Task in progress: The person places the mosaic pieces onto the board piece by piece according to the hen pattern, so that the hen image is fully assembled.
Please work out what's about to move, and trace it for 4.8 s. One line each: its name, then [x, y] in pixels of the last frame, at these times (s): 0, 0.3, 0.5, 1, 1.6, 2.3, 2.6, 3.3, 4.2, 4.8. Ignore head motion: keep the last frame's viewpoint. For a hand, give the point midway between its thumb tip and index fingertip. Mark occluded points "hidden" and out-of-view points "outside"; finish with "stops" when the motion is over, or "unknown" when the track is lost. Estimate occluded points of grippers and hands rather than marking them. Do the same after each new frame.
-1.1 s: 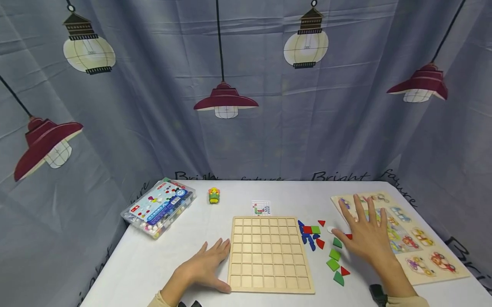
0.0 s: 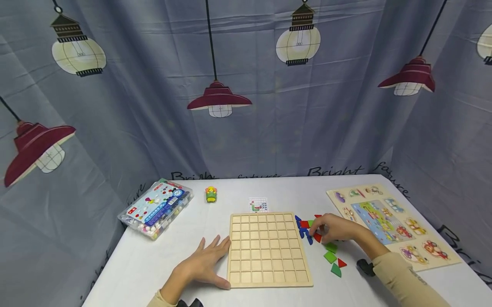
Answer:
red quarter-circle mosaic piece: [317, 237] [318, 236] [319, 236] [320, 235] [316, 230] [291, 222] [277, 222] [256, 220] [245, 226] [245, 227]
right hand: [322, 240] [322, 240] [322, 239] [323, 240] [317, 234] [293, 226] [280, 227] [258, 225] [249, 231] [248, 231]

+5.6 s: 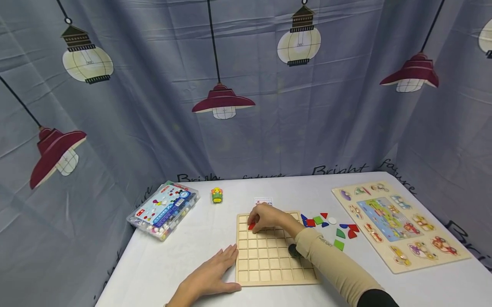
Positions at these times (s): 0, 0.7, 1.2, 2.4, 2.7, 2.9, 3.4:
right hand: [255, 230] [263, 225] [283, 220] [326, 215] [328, 216] stops

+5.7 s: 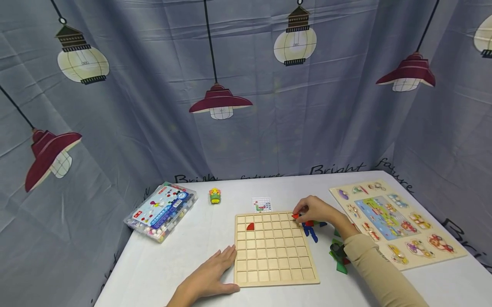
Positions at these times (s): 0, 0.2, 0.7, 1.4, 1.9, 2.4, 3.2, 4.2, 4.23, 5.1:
red triangle mosaic piece: [296, 216] [291, 217] [278, 221] [262, 225] [249, 231] [243, 234] stops
right hand: [300, 220] [295, 220] [283, 225] [266, 229] [254, 236] [249, 238] [246, 240] [250, 239] [251, 239] [282, 234]

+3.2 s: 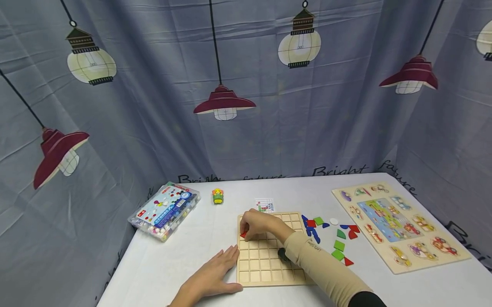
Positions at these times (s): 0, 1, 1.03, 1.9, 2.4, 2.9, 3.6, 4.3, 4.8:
right hand: [249, 240] [253, 239] [253, 239] [284, 235] [305, 230] [326, 226] [337, 225] [338, 218] [340, 221]

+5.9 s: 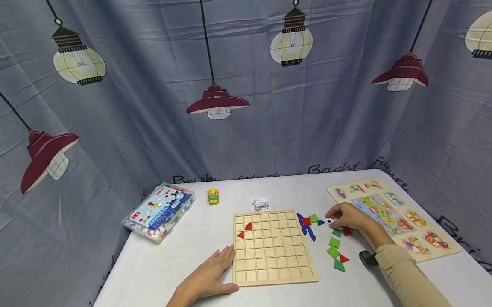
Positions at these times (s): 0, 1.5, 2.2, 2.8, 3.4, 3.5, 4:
white round eye mosaic piece: [329, 221] [300, 220] [277, 225] [256, 230] [249, 235] stops
right hand: [333, 224] [305, 222] [281, 228] [260, 235] [253, 238] stops

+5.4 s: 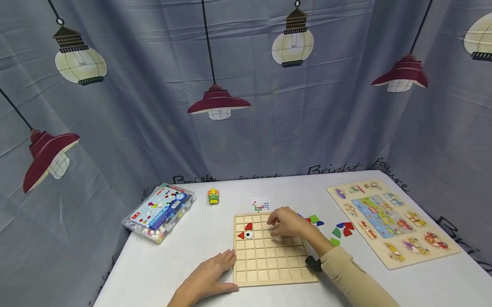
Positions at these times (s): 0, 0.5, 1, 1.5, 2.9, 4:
light green square mosaic piece: [314, 218] [314, 218] [314, 218] [314, 218] [316, 218] [303, 222]
right hand: [274, 231] [292, 228] [310, 221] [316, 222] [319, 222] [307, 224]

